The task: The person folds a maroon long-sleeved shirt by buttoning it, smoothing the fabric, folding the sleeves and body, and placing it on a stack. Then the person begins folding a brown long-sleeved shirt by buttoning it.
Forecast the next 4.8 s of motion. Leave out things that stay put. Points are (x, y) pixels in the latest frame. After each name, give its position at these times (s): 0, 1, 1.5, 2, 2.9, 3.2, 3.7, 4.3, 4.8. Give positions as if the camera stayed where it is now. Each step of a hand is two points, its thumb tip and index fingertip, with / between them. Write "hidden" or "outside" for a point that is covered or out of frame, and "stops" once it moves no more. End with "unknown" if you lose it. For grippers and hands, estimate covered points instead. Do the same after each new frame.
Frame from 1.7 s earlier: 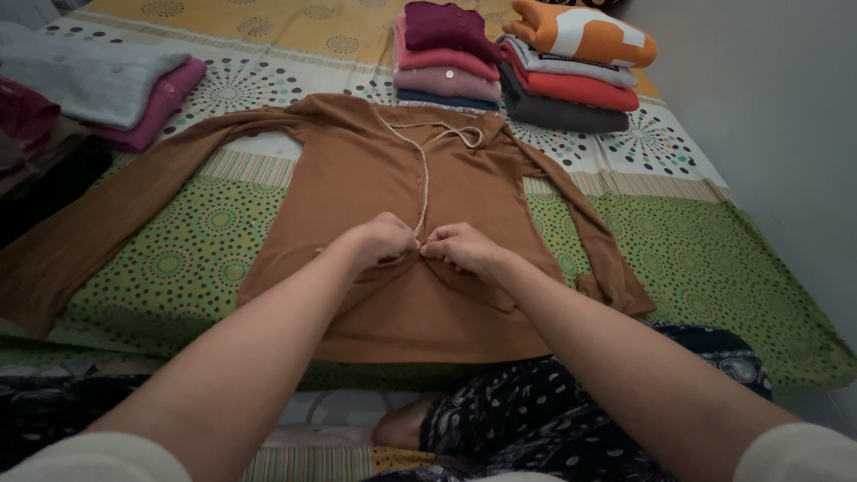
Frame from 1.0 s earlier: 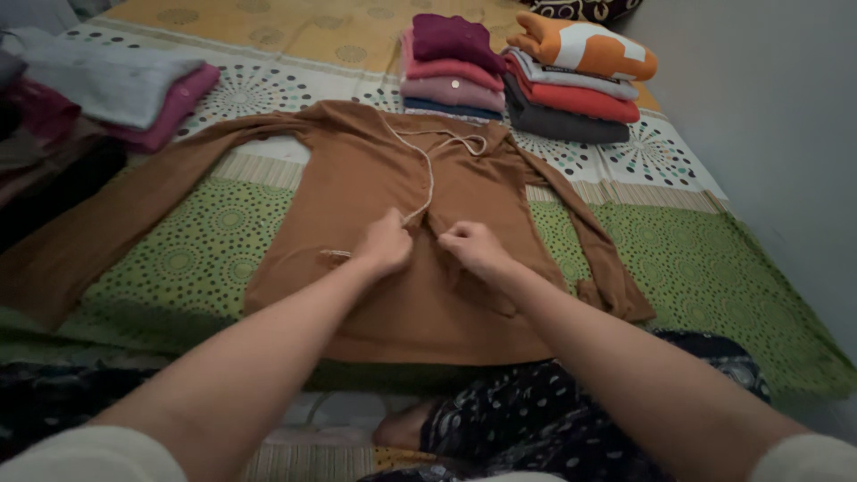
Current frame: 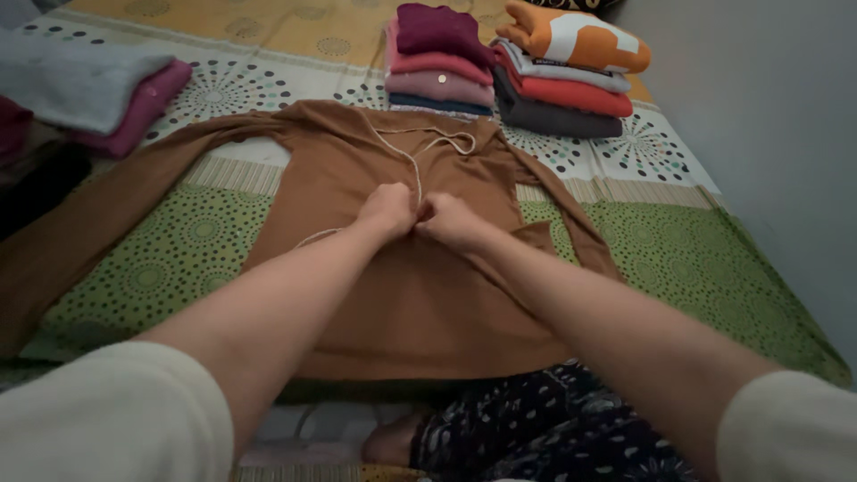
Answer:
left hand: (417, 213)/(406, 210) (412, 222)/(409, 226) (407, 221)/(405, 230) (385, 201)/(375, 203) (424, 202)/(420, 198) (415, 217)/(397, 203) (419, 209)/(409, 220) (418, 206)/(416, 214) (414, 206)/(409, 212)
right hand: (422, 227)/(423, 218) (417, 229)/(414, 230) (416, 229)/(415, 230) (449, 233)/(448, 217) (427, 200)/(426, 199) (424, 213)/(431, 212) stops

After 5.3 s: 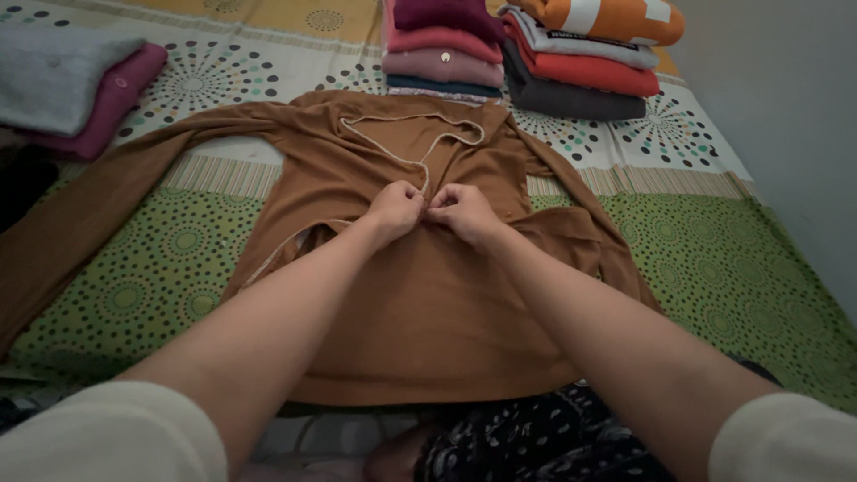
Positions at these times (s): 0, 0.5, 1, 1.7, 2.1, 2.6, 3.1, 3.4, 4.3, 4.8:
brown long-sleeved shirt: (418, 238) (420, 237) (423, 236) (412, 232) (413, 233) (411, 231) (413, 232) (416, 232) (411, 234) (413, 215)
left hand: (419, 199)/(419, 201) (413, 198)/(416, 189) (377, 173)/(366, 171) (410, 173)/(400, 175) (420, 173)/(417, 177) (414, 179)/(411, 180) (414, 180)/(412, 187) (420, 176)/(416, 175) (360, 85)/(354, 70) (350, 193)/(348, 194)
right hand: (427, 213)/(433, 210) (425, 214)/(431, 209) (499, 179)/(499, 177) (419, 188)/(425, 183) (425, 183)/(423, 185) (428, 185)/(423, 185) (425, 184)/(425, 188) (425, 180)/(426, 186) (470, 80)/(471, 96) (537, 215)/(547, 207)

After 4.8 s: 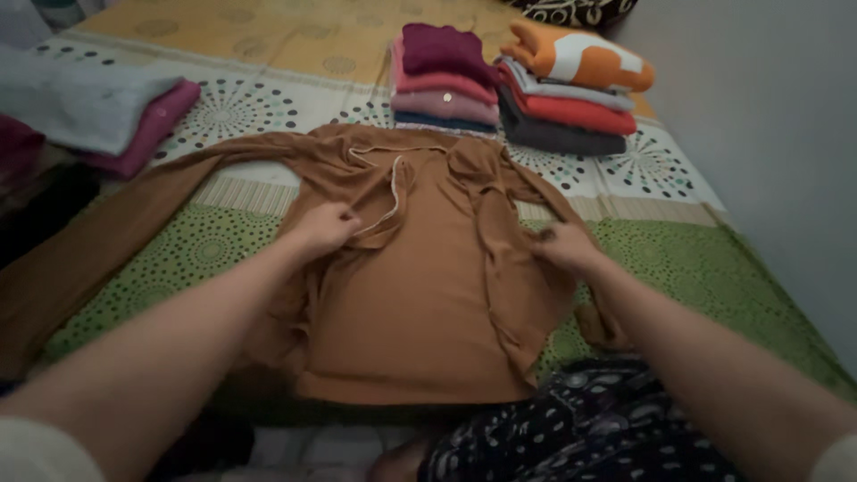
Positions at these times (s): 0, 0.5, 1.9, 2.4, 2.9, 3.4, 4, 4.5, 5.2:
brown long-sleeved shirt: (415, 244) (412, 257) (394, 257) (396, 249) (395, 253) (396, 254) (392, 252) stops
left hand: (357, 223)/(354, 223) (341, 262)/(334, 266) (410, 300)/(402, 307) (425, 290)/(418, 293) (421, 302)/(423, 294) (430, 304)/(429, 296) (427, 306)/(430, 296) (426, 279)/(416, 279) (414, 275)/(418, 275)
right hand: (532, 246)/(542, 238) (550, 220)/(561, 215) (431, 295)/(437, 302) (437, 297)/(436, 302) (436, 301)/(433, 304) (435, 295)/(434, 304) (436, 298)/(435, 305) (421, 321)/(429, 327) (424, 269)/(426, 276)

